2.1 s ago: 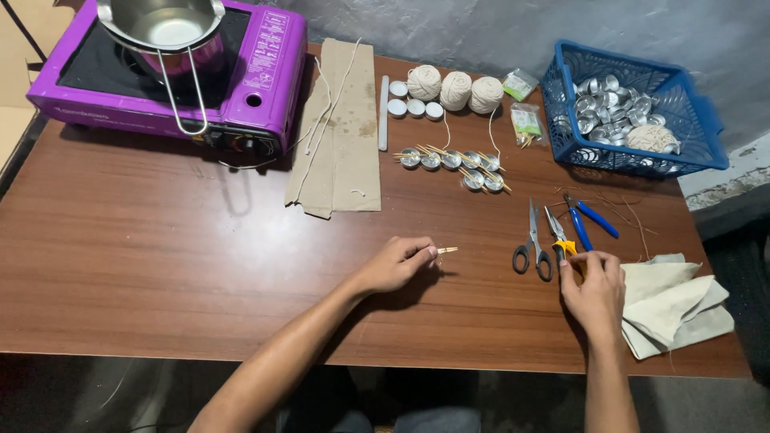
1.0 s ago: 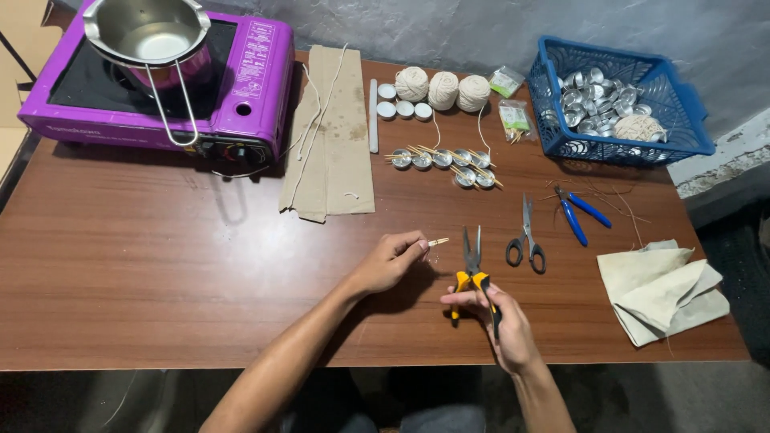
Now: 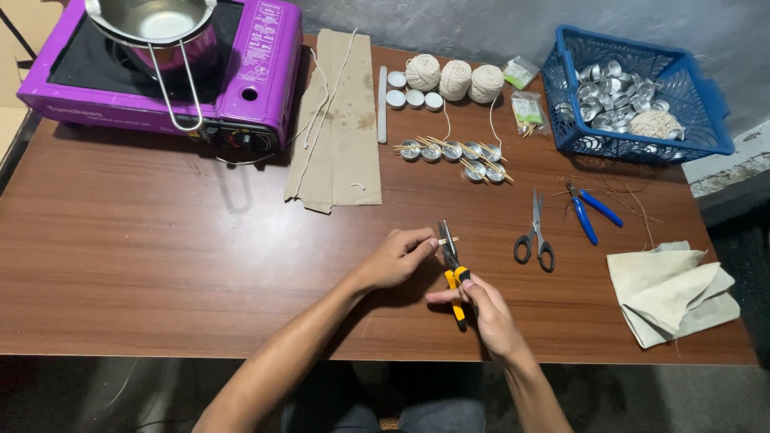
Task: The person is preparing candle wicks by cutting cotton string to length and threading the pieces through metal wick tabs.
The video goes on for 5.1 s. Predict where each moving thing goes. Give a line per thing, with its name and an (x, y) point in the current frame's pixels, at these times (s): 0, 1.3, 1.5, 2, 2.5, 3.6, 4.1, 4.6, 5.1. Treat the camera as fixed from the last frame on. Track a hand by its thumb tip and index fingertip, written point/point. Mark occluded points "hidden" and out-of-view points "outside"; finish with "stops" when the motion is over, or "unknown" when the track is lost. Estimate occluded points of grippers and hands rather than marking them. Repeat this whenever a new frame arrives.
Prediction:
yellow and black needle-nose pliers: (456, 273) (453, 271) (453, 274) (454, 272) (450, 272) (475, 241) (495, 241) (501, 256) (497, 261)
wick with metal tab and toothpick holder: (443, 242) (442, 241) (440, 242) (439, 241) (439, 243) (447, 257) (446, 250) (447, 252) (451, 256)
left hand: (437, 240)/(440, 260) (435, 242)/(425, 256) (436, 243)/(427, 258) (435, 242)/(429, 257) (435, 245)/(427, 259) (443, 258)/(434, 270) (436, 252)/(429, 266) (437, 252)/(429, 266) (442, 256)/(434, 267)
right hand: (467, 279)/(442, 292) (460, 280)/(453, 300) (465, 282)/(447, 287) (466, 279)/(456, 293) (458, 279)/(450, 305) (450, 262)/(457, 251) (477, 254)/(492, 257) (487, 272)/(503, 267) (484, 275)/(502, 272)

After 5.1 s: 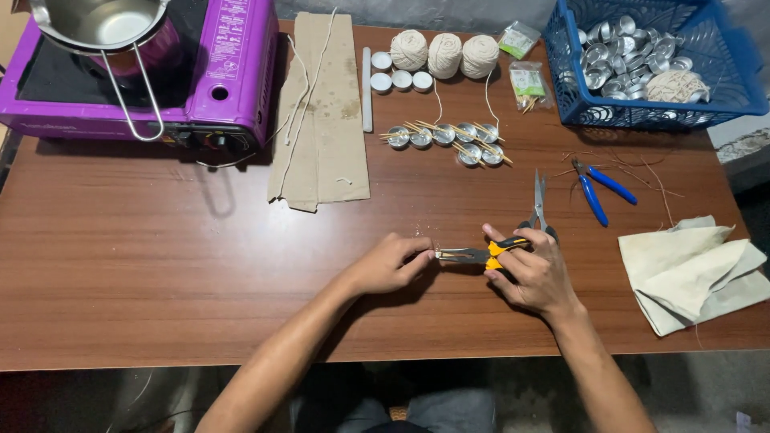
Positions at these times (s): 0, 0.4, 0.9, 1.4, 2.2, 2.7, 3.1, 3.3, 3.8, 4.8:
left hand: (431, 254)/(423, 266) (431, 256)/(436, 261) (429, 259)/(443, 258) (429, 259)/(444, 258) (433, 260)/(438, 266) (436, 260)/(432, 269) (435, 260)/(429, 269) (434, 260)/(430, 268) stops
right hand: (478, 272)/(498, 266) (480, 272)/(499, 267) (482, 273)/(503, 271) (482, 274)/(504, 272) (484, 276)/(507, 271) (491, 275)/(515, 271) (491, 274)/(515, 271) (490, 274)/(514, 272) (489, 272)/(512, 269) (486, 268)/(511, 262)

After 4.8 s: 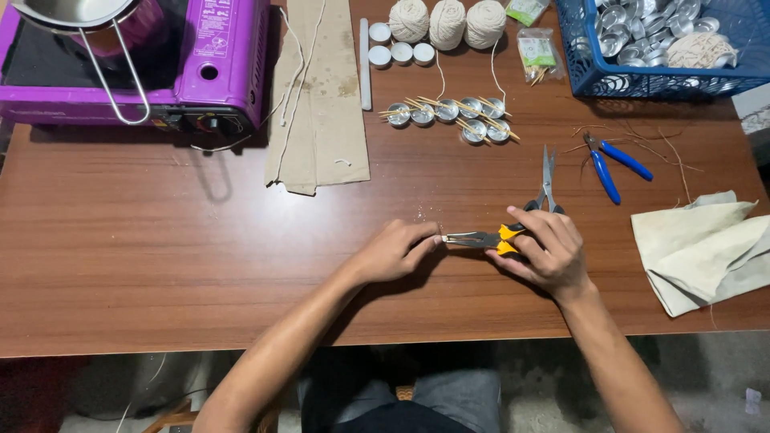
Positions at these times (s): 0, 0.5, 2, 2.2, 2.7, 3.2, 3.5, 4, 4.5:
right hand: (490, 249)/(515, 242) (488, 251)/(508, 219) (497, 247)/(524, 246) (494, 244)/(519, 244) (490, 246)/(518, 246) (489, 247)/(517, 246) (490, 247)/(518, 246) (490, 248)/(520, 247) (486, 253)/(505, 215)

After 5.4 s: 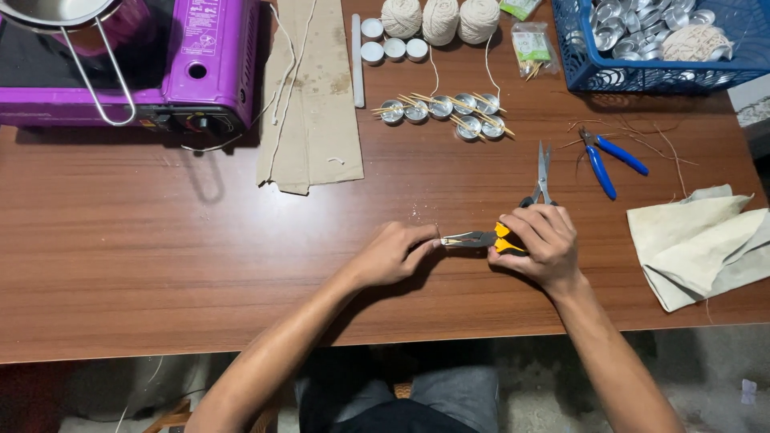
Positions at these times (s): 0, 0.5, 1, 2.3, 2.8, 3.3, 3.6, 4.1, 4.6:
yellow and black needle-nose pliers: (500, 238) (500, 238) (498, 234) (453, 262) (458, 263) (459, 269) (458, 273) stops
wick with metal tab and toothpick holder: (445, 242) (445, 241) (443, 237) (422, 232) (435, 228) (441, 231) stops
left hand: (431, 246)/(441, 245) (433, 244)/(436, 249) (432, 239)/(427, 250) (425, 233)/(415, 249) (435, 235)/(425, 250) (435, 236)/(429, 250) (434, 233)/(431, 252) (430, 228)/(430, 253) (432, 233)/(428, 258)
right hand: (483, 249)/(503, 220) (484, 248)/(502, 219) (485, 241)/(510, 246) (450, 271)/(438, 283) (449, 285)/(457, 265) (447, 306)/(441, 290) (445, 307)/(444, 292) (441, 304)/(429, 287) (440, 304)/(441, 292)

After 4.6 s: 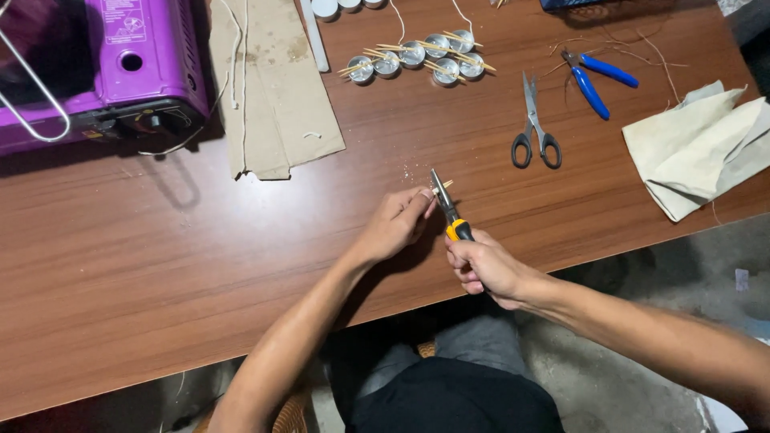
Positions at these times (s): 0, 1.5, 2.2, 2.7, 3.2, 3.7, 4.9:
yellow and black needle-nose pliers: (457, 229) (475, 174) (538, 125) (583, 105) (576, 92) stops
wick with metal tab and toothpick holder: (438, 190) (442, 201) (422, 179) (405, 175) (405, 166) (408, 176) (404, 166)
left hand: (430, 192)/(431, 218) (435, 200)/(427, 227) (409, 183)/(407, 208) (394, 180)/(396, 203) (392, 175)/(383, 199) (396, 182)/(385, 206) (392, 172)/(386, 195)
right hand: (451, 262)/(450, 250) (439, 206)/(449, 190) (516, 138)/(512, 134) (567, 124)/(578, 93) (570, 98)/(577, 79) outside (441, 118)/(432, 91)

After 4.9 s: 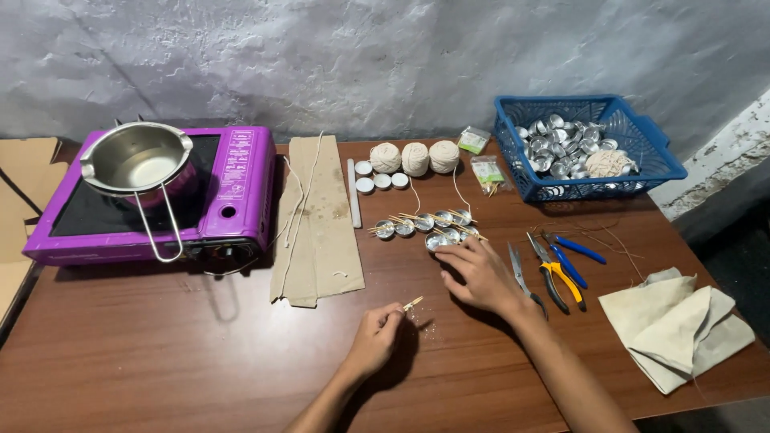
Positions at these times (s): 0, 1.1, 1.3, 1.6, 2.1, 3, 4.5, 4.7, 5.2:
wick with metal tab and toothpick holder: (410, 306) (415, 309) (412, 309) (413, 301) (443, 240) (435, 236) stops
right hand: (443, 271)/(436, 250) (425, 312)/(417, 299) (423, 310)/(417, 301) (430, 298)/(425, 293) (443, 247)/(445, 242) (443, 244)/(443, 236) unknown

